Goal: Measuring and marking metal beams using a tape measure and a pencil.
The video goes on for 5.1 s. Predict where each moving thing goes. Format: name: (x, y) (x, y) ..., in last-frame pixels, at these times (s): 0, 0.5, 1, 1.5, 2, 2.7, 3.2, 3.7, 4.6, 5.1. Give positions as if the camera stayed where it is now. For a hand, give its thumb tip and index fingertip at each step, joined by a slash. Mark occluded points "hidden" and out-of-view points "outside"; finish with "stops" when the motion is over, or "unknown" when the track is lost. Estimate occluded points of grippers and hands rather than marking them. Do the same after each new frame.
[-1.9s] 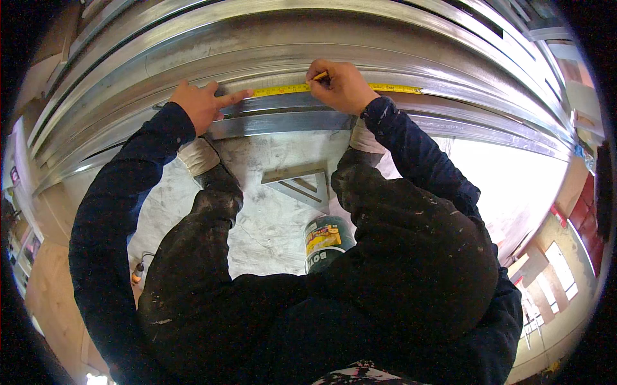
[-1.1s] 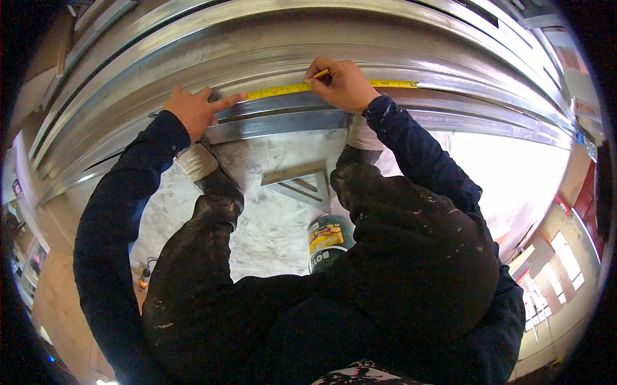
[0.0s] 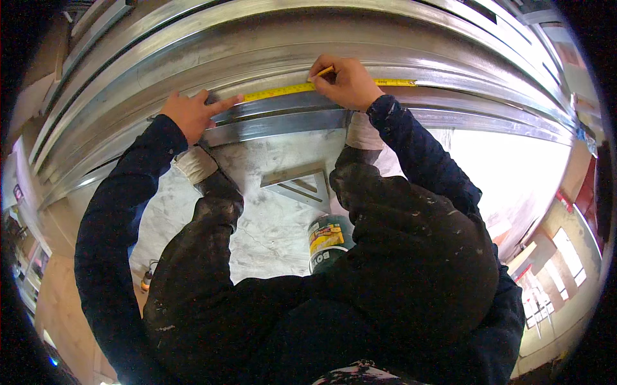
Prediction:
short yellow pencil: (324, 72) (321, 74) (330, 60) (325, 74) (324, 73) (331, 72) (330, 73) (338, 63) (334, 71) (347, 68)
right hand: (315, 78)/(315, 75) (313, 82)/(314, 77) (318, 68)/(318, 63) (318, 80)/(318, 76) (317, 81)/(318, 77) (323, 80)/(323, 74) (322, 79)/(322, 75) (329, 69)/(328, 65) (327, 77)/(326, 73) (337, 73)/(336, 68)

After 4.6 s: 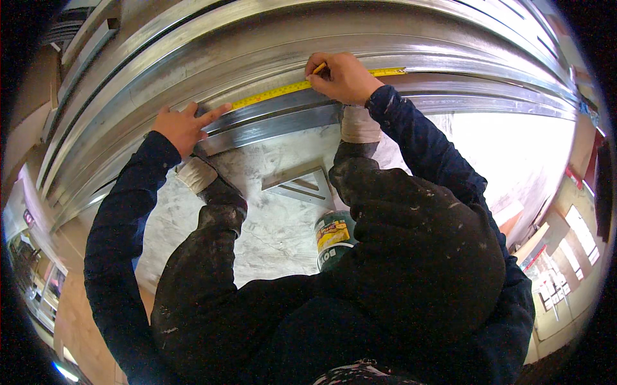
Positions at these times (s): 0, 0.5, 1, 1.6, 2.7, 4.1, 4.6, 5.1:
short yellow pencil: (318, 68) (331, 63) (328, 59) (323, 61) (325, 64) (330, 67) (337, 59) (334, 65)
right hand: (311, 74)/(310, 71) (322, 70)/(320, 65) (317, 69)/(321, 63) (311, 68)/(320, 61) (313, 72)/(321, 67) (316, 73)/(323, 69) (321, 66)/(327, 62) (321, 70)/(327, 65)

